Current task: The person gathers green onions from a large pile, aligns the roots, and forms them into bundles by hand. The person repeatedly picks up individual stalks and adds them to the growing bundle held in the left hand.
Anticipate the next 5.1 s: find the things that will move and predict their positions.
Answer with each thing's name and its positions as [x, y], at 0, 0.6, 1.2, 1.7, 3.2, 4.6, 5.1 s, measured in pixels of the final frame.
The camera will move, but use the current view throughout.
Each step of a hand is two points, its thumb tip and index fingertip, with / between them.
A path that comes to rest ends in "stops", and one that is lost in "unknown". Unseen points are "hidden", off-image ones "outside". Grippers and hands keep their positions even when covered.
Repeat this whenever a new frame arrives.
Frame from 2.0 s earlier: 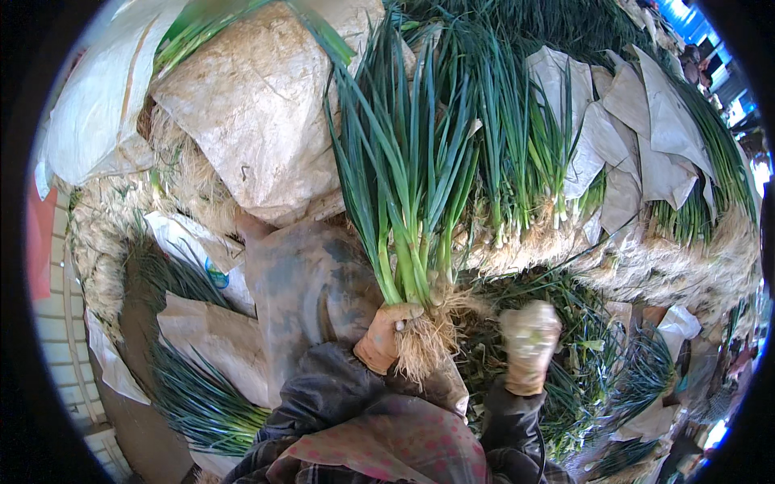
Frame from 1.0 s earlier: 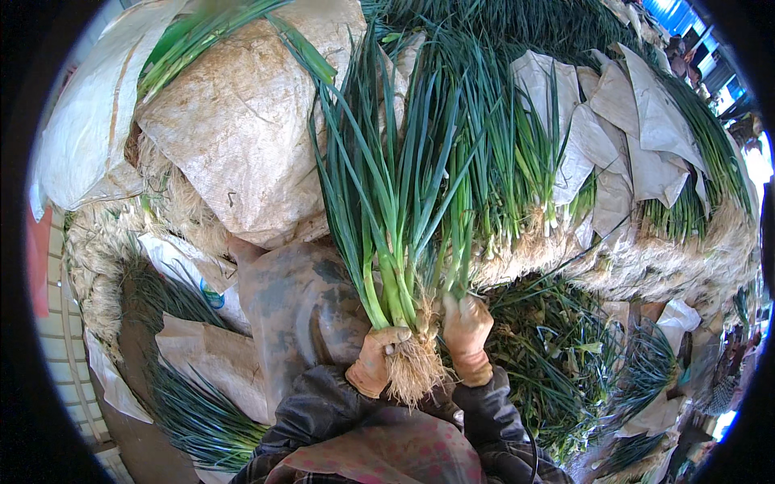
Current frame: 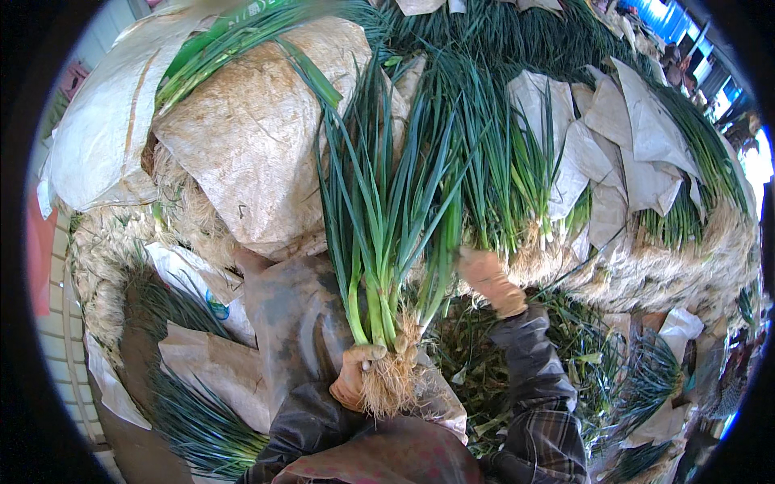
large bundle of green onions: [385, 242] [384, 247] [383, 245] [385, 245] [405, 251] [412, 261] [410, 263]
single green onion stalk: [443, 248] [446, 254] [463, 232] [434, 241] hidden hidden hidden
left hand: [378, 349]/[403, 348] [364, 353]/[393, 340] [390, 357]/[412, 339] [396, 351]/[418, 345] [420, 339]/[439, 326] [421, 347]/[433, 346] [422, 338]/[444, 322]
right hand: [462, 260]/[465, 253] [586, 358]/[591, 361] [435, 305]/[442, 300] [430, 321]/[434, 318] [494, 344]/[496, 338] [448, 359]/[448, 327] [512, 376]/[502, 372]

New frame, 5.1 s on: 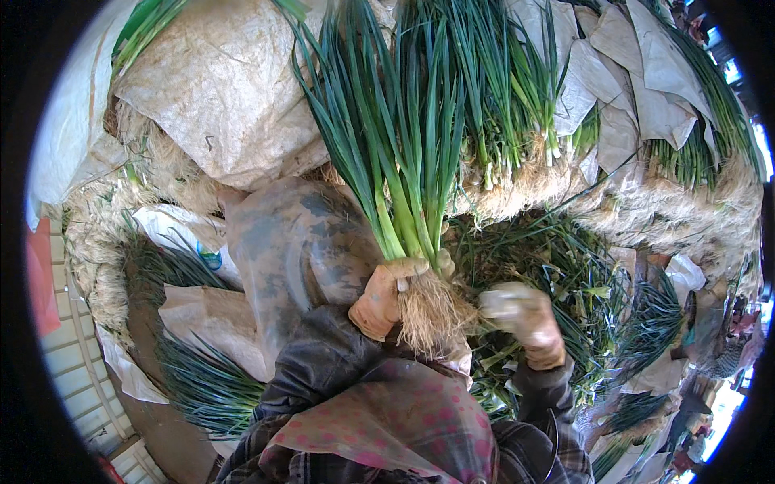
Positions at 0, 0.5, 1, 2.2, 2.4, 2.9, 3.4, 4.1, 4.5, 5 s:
large bundle of green onions: [400, 175] [405, 173] [389, 159] [396, 157] [398, 156] [394, 154] [390, 153] [391, 155] [400, 160] [412, 171]
few green onion stalks: hidden hidden [496, 143] [470, 179] [474, 175] [467, 171] [465, 170] [461, 161] hidden hidden
left hand: [418, 262]/[443, 242] [422, 275]/[464, 245] [425, 262]/[446, 231] [428, 263]/[440, 249] [430, 264]/[443, 253] [422, 257]/[442, 244] [423, 252]/[437, 230] [415, 261]/[436, 248] [409, 257]/[435, 241] [427, 275]/[456, 261]
right hand: [522, 307]/[509, 301] [502, 284]/[516, 269] [498, 193]/[491, 198] [482, 223]/[488, 232] [469, 202]/[469, 211] [478, 222]/[472, 228] [462, 242]/[462, 253] [451, 219]/[441, 227] [459, 231]/[455, 242] [523, 205]/[508, 205]

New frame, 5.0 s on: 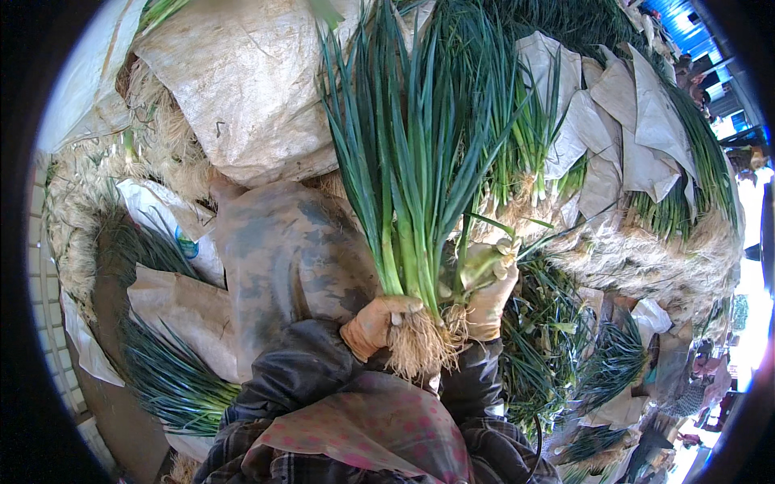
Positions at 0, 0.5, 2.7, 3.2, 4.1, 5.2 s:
large bundle of green onions: [412, 203] [411, 200] [402, 194] [421, 218] [440, 191] [390, 233]
left hand: [414, 305]/[440, 294] [413, 299]/[432, 284] [424, 279]/[445, 279] [434, 337]/[450, 333] [449, 216]/[476, 216] [325, 286]/[341, 266]
right hand: [509, 248]/[495, 247] [524, 282]/[509, 282] [497, 336]/[502, 325] [460, 310]/[427, 292] [458, 338]/[462, 312] [413, 273]/[365, 250]

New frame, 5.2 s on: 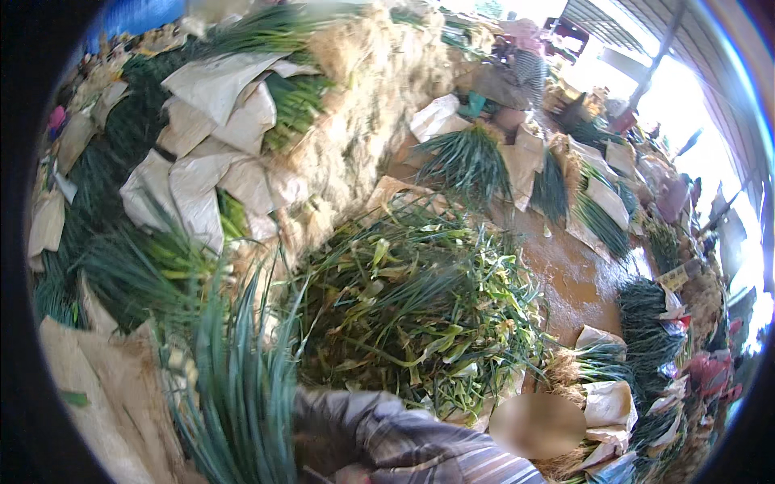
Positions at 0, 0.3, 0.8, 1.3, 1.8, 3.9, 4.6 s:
large bundle of green onions: [236, 405] [274, 464] outside outside outside stops
left hand: [256, 473]/[249, 453] outside outside outside outside [234, 305]/[224, 301] [276, 338]/[264, 335]
right hand: [249, 415]/[241, 432] [275, 281]/[277, 278] [225, 267]/[225, 243] [269, 456]/[261, 442] [274, 297]/[277, 287] [255, 219]/[251, 202] [247, 286]/[253, 259]

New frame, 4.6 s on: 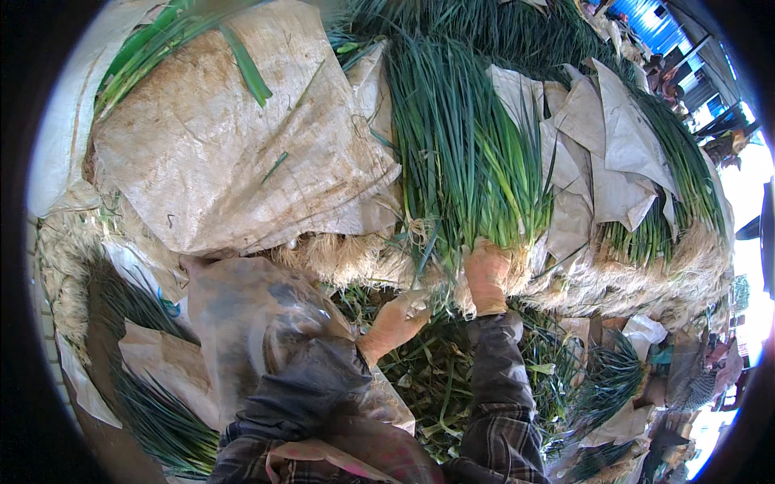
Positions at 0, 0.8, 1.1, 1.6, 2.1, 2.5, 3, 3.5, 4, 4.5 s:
small bundle of green onions: hidden [404, 252] [408, 258] [413, 263] [421, 265] [432, 267] [421, 278] [407, 265] [387, 262] [387, 271]
left hand: [432, 312]/[426, 292] [396, 300]/[410, 307] [401, 309]/[415, 316] [404, 307]/[415, 315] [410, 320]/[410, 297] [414, 333]/[416, 327] [422, 315]/[423, 321] [408, 297]/[418, 310] [391, 310]/[398, 336] [389, 331]/[394, 354]
right hand: [460, 249]/[485, 243] [510, 314]/[503, 309] [413, 265]/[406, 256] [452, 323]/[443, 321] [427, 267]/[423, 271] [443, 333]/[437, 332] [434, 340]/[424, 341] [516, 408]/[511, 407] [400, 361]/[397, 361] [406, 262]/[403, 257]

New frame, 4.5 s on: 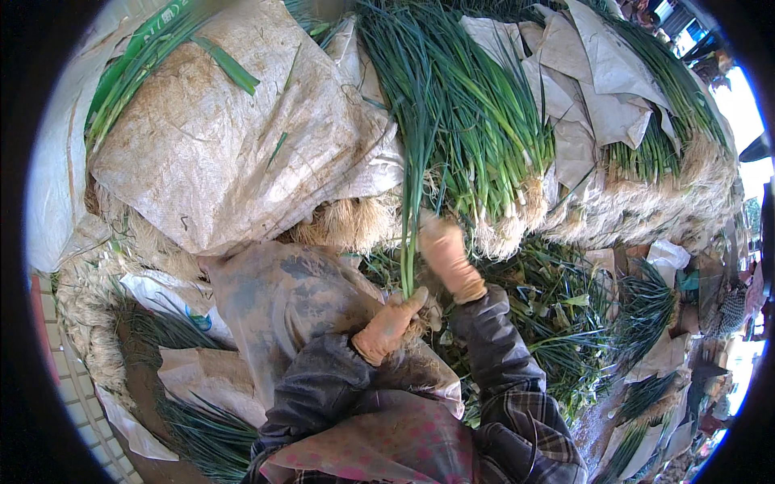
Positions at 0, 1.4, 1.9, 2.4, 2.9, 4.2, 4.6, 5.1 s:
small bundle of green onions: [411, 230] [393, 217] [397, 208] [395, 218] [382, 222] [387, 218] [381, 215] [393, 221]
loose green onion leaves: hidden hidden hidden hidden hidden [438, 218] [528, 257] hidden
left hand: [424, 289]/[434, 312] [406, 266]/[412, 274] [419, 262]/[426, 252] [414, 265]/[421, 267] [399, 290]/[408, 299] [418, 265]/[426, 261] [410, 263]/[415, 256] [424, 275]/[433, 271]
right hand: [427, 221]/[422, 216] [500, 317]/[505, 313] [454, 197]/[459, 212] [420, 251]/[426, 255] [456, 227]/[480, 198] [426, 241]/[434, 250] [514, 299]/[512, 295] [446, 247]/[441, 239]

